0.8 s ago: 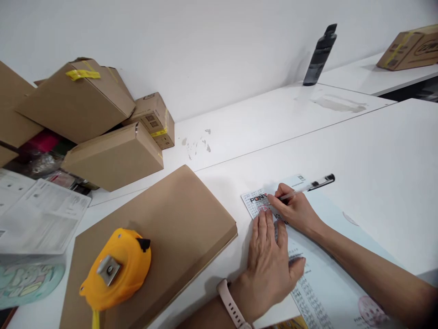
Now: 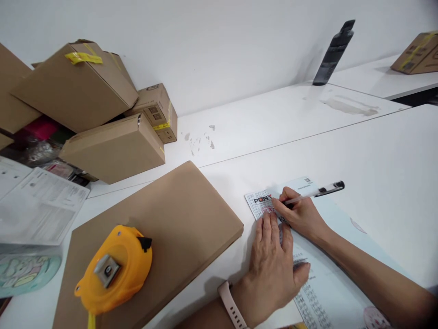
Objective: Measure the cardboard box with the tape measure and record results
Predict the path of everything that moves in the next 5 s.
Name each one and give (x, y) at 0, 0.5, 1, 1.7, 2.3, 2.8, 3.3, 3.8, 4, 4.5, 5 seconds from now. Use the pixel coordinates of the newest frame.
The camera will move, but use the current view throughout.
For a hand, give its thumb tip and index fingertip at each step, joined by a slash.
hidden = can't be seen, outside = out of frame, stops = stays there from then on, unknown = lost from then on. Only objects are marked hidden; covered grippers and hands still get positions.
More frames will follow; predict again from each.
black and white pen: (309, 195) (311, 195) (312, 193) (311, 193) (311, 192) (312, 192) (312, 191) (312, 192) (313, 190) (300, 209) (285, 209)
right hand: (271, 199)/(283, 208) (271, 198)/(284, 207) (273, 198)/(286, 207) (274, 198)/(286, 206) (276, 198)/(288, 206) (276, 197)/(288, 205) (277, 197)/(288, 205) (277, 198)/(289, 204) (277, 198)/(288, 204) (291, 192)/(276, 188) (290, 189)/(276, 186)

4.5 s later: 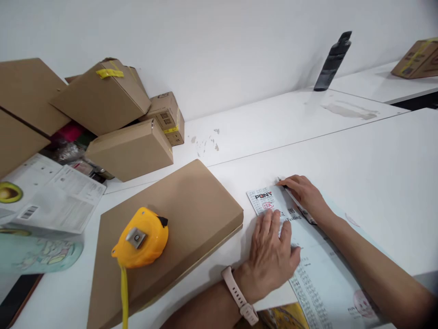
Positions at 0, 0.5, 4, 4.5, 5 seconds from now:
yellow tape measure: (141, 239) (147, 237) hidden outside (120, 293)
black and white pen: (298, 205) (293, 232) stops
brown cardboard box with yellow tape seam: (168, 238) (168, 238) (168, 238) (168, 238) (180, 225)
left hand: (303, 249)/(291, 225) (161, 239)/(139, 213) unknown
right hand: (290, 189)/(276, 186) (290, 187)/(276, 184) (177, 170)/(195, 171) (234, 150)/(231, 156) (244, 200)/(231, 184)

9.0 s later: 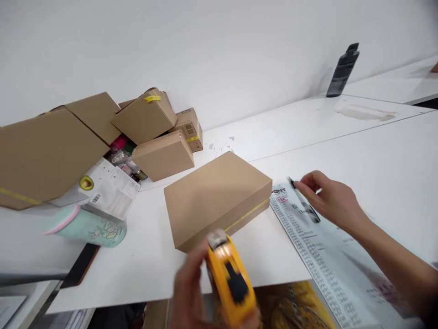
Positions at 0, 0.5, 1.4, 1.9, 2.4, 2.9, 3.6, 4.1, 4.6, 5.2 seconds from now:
black and white pen: (304, 200) (324, 194) (324, 182) (321, 185) (321, 187) (322, 186) (322, 186) (323, 184) stops
right hand: (293, 186)/(300, 191) (301, 177)/(292, 178) (286, 187)/(293, 194) (286, 189)/(297, 198) (286, 190)/(297, 199) (287, 190)/(297, 199) (286, 190)/(298, 198) stops

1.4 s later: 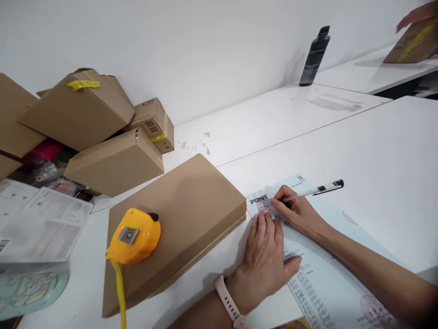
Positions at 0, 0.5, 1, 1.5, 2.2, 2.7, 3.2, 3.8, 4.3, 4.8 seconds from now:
black and white pen: (309, 193) (308, 195) (307, 197) (308, 196) (308, 195) (309, 194) (308, 194) (310, 192) (309, 192) (319, 194)
right hand: (268, 198)/(276, 204) (268, 200)/(279, 208) (268, 201)/(279, 209) (268, 200)/(280, 209) (268, 200)/(281, 209) (269, 200)/(282, 207) (269, 200)/(281, 207) (270, 199)/(282, 206) (271, 199)/(282, 206) (276, 193)/(283, 198)

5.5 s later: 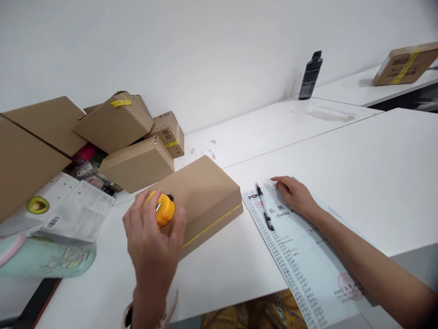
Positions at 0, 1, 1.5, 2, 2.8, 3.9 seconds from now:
yellow tape measure: (162, 208) (127, 234) (110, 247) (124, 235) (130, 216) (144, 259)
right hand: (280, 185)/(271, 182) (259, 203)/(265, 217) (209, 163)/(224, 169) (207, 168)/(213, 176) (208, 169)/(214, 177) (197, 150)/(201, 157)

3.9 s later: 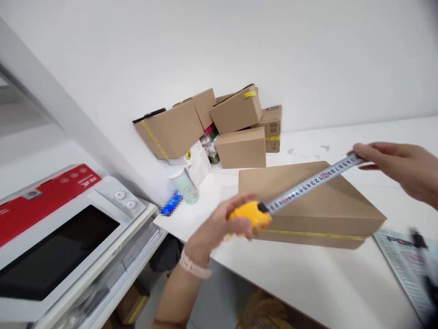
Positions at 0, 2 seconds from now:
left hand: (257, 225)/(262, 199) (258, 238)/(242, 201)

